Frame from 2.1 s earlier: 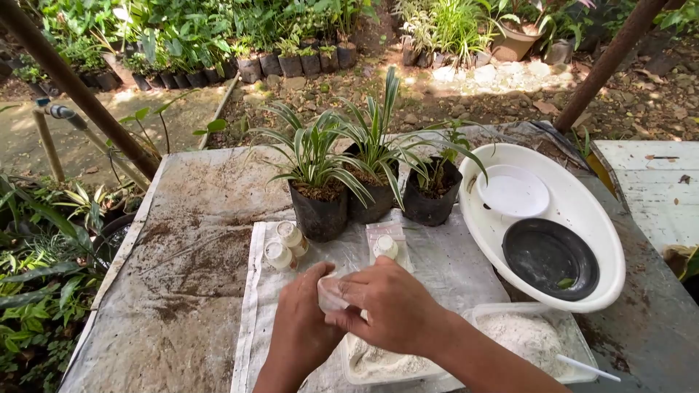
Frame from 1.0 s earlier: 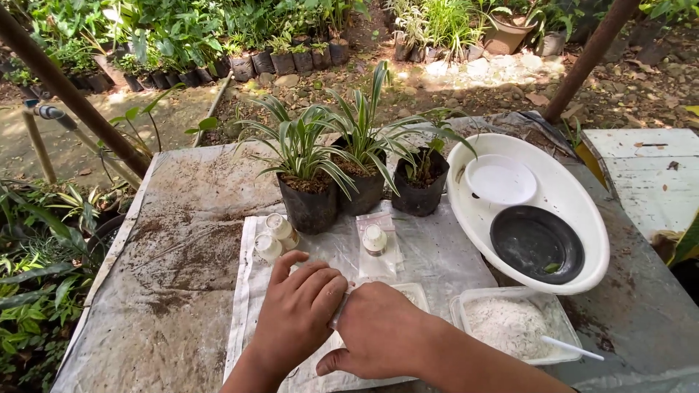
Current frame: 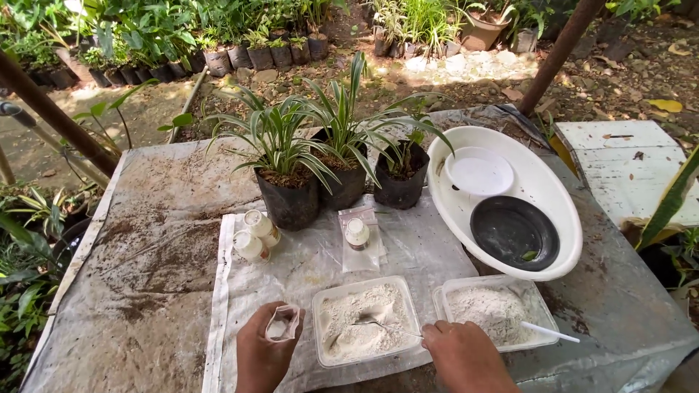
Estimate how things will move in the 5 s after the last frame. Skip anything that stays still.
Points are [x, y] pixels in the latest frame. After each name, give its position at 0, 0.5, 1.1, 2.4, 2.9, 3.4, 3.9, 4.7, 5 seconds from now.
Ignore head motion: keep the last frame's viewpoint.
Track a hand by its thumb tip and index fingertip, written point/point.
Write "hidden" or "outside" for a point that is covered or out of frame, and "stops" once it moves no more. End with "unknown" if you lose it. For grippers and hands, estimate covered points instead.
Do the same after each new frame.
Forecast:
small clear plastic zip bag: [282, 324] [285, 282] [290, 294] [306, 303] [307, 307] [309, 307] [297, 300] [290, 306] [298, 308]
metal spoon: [400, 330] [383, 326] [359, 328] [398, 312] [409, 306] [349, 305] [391, 310] [393, 314] [387, 314]
left hand: [304, 317]/[292, 308] [302, 279]/[294, 268] [303, 303]/[295, 276] [313, 316]/[309, 287] [320, 318]/[316, 294] [323, 318]/[314, 286] [314, 306]/[306, 291] [312, 307]/[304, 296] [318, 313]/[312, 298]
right hand: [431, 347]/[432, 345] [389, 335]/[384, 327] [369, 343]/[364, 333] [409, 318]/[406, 313] [433, 305]/[427, 304] [373, 300]/[366, 304] [417, 313]/[412, 312] [410, 318]/[404, 319] [406, 319]/[401, 318]

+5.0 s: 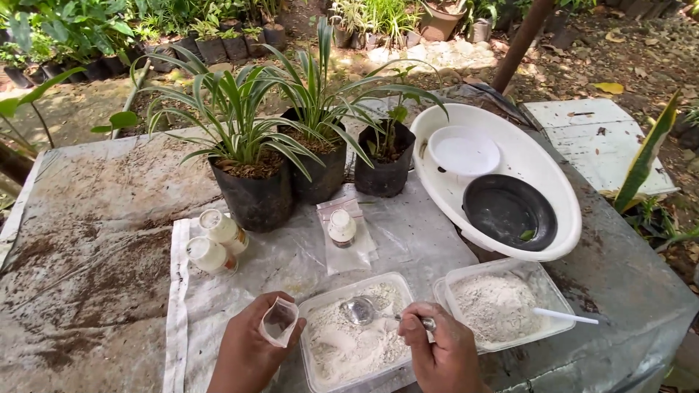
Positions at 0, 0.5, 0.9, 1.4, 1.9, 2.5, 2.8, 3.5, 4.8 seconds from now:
small clear plastic zip bag: [278, 322] [282, 324] [288, 325] [293, 328] [297, 328] [282, 320] [286, 323] [297, 326] [297, 329]
metal spoon: [388, 317] [391, 317] [386, 316] [405, 309] [312, 335] [362, 326] [365, 324] [374, 323] [411, 315]
left hand: [304, 325]/[295, 308] [306, 325]/[300, 308] [310, 327]/[305, 311] [316, 333]/[310, 315] [324, 342]/[311, 306] [307, 322]/[297, 300] [311, 327]/[304, 304] [316, 331]/[306, 323] [317, 331]/[304, 330]
right hand: [412, 320]/[404, 319] [408, 323]/[402, 323] [405, 318]/[399, 318] [432, 302]/[423, 307] [317, 362]/[317, 347] [382, 341]/[376, 344] [385, 340]/[376, 335] [398, 322]/[386, 331] [435, 312]/[432, 312]

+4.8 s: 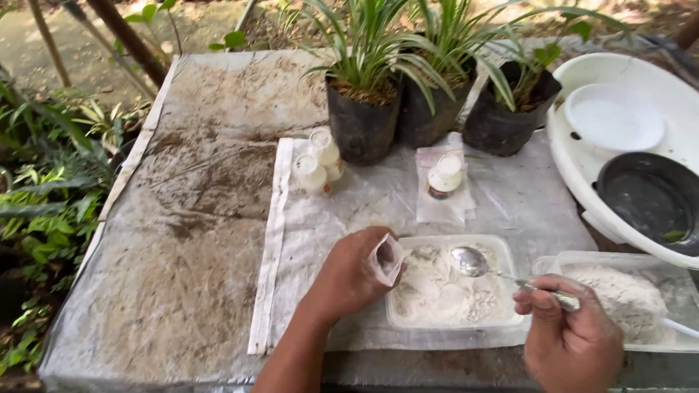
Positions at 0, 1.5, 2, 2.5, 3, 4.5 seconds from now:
small clear plastic zip bag: [386, 260] [385, 264] [385, 266] [353, 244] [367, 247] [367, 246]
metal spoon: [511, 279] [535, 286] [450, 277] [510, 283] [514, 287] [485, 271]
left hand: [404, 268]/[393, 263] [406, 271]/[399, 251] [406, 284]/[400, 240] [376, 257]/[368, 230] [390, 256]/[383, 237] [392, 253]/[384, 234]
right hand: [545, 283]/[537, 284] [573, 294]/[560, 294] [476, 297]/[464, 289] [553, 293]/[539, 292] [517, 303]/[512, 298] [489, 305]/[489, 285]

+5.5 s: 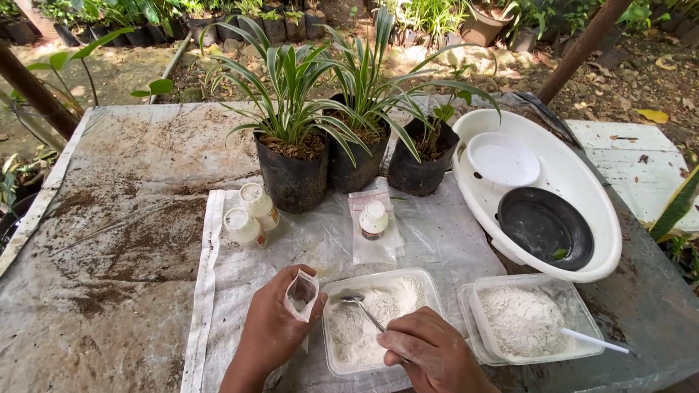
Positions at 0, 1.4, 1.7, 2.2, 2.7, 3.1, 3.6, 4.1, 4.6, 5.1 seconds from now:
small clear plastic zip bag: [301, 296] [304, 298] [308, 299] [308, 300] [313, 303] [319, 309] [323, 311] [325, 310] [319, 306] [305, 295]
metal spoon: [374, 320] [416, 312] [409, 310] [409, 316] [403, 323] [396, 326] [400, 323] [421, 315] [387, 321] [389, 323]
left hand: [327, 299]/[319, 279] [328, 301]/[320, 280] [333, 303]/[331, 286] [329, 304]/[322, 283] [326, 315]/[322, 280] [340, 316]/[331, 295] [342, 315]/[336, 290] [345, 317]/[337, 288] [338, 318]/[331, 283] [327, 300]/[318, 277]
right hand: [382, 350]/[381, 337] [421, 332]/[417, 321] [426, 332]/[418, 319] [425, 322]/[420, 321] [418, 331]/[418, 328] [406, 336]/[407, 333] [410, 330]/[412, 327] [458, 312]/[448, 314] [404, 348]/[403, 332] [400, 331]/[399, 332]

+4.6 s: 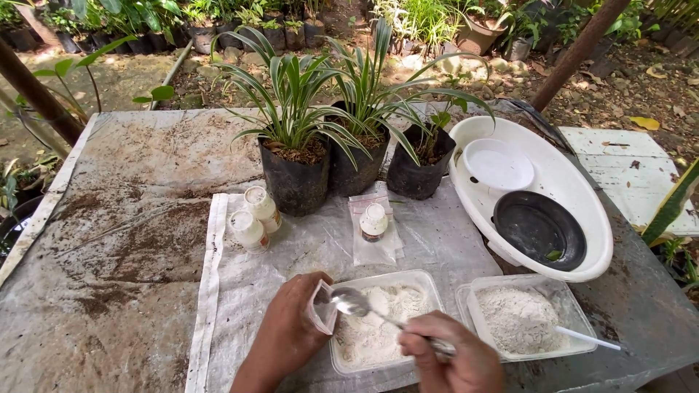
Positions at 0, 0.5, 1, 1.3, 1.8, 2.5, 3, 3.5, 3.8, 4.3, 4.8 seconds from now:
small clear plastic zip bag: [322, 308] [309, 298] [312, 301] [317, 303] [321, 307] [325, 309] [328, 310] [310, 298] [316, 302] [319, 305] [323, 307]
metal spoon: [390, 320] [391, 324] [374, 331] [382, 342] [399, 329] [414, 323] [347, 322] [392, 321] [386, 322] [399, 321] [417, 318]
left hand: [341, 320]/[334, 285] [330, 303]/[322, 280] [334, 305]/[327, 282] [339, 308]/[333, 280] [341, 309]/[336, 301] [345, 316]/[340, 296] [346, 327]/[339, 290] [333, 304]/[325, 281] [335, 305]/[329, 294] [340, 305]/[332, 297] [343, 314]/[335, 293]
right hand: [406, 346]/[405, 331] [401, 331]/[401, 333] [379, 342]/[384, 339] [387, 352]/[392, 347] [405, 341]/[407, 334] [432, 326]/[427, 329] [352, 346]/[355, 335] [409, 328]/[405, 328] [397, 330]/[401, 327] [408, 332]/[410, 329] [446, 316]/[439, 322]

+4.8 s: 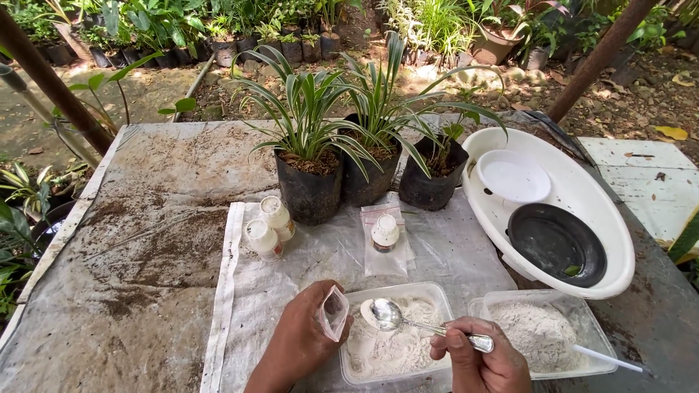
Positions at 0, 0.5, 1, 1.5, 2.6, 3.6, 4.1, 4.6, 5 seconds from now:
metal spoon: [426, 327] [388, 330] [407, 333] [403, 331] [367, 326] [400, 338] [407, 331] [412, 331] [426, 324]
right hand: [456, 326]/[449, 332] [401, 351]/[400, 340] [420, 337]/[417, 338] [413, 340]/[414, 337] [372, 338]/[374, 333] [410, 340]/[412, 337] [415, 335]/[416, 331] [426, 330]/[425, 331] [458, 324]/[452, 323]

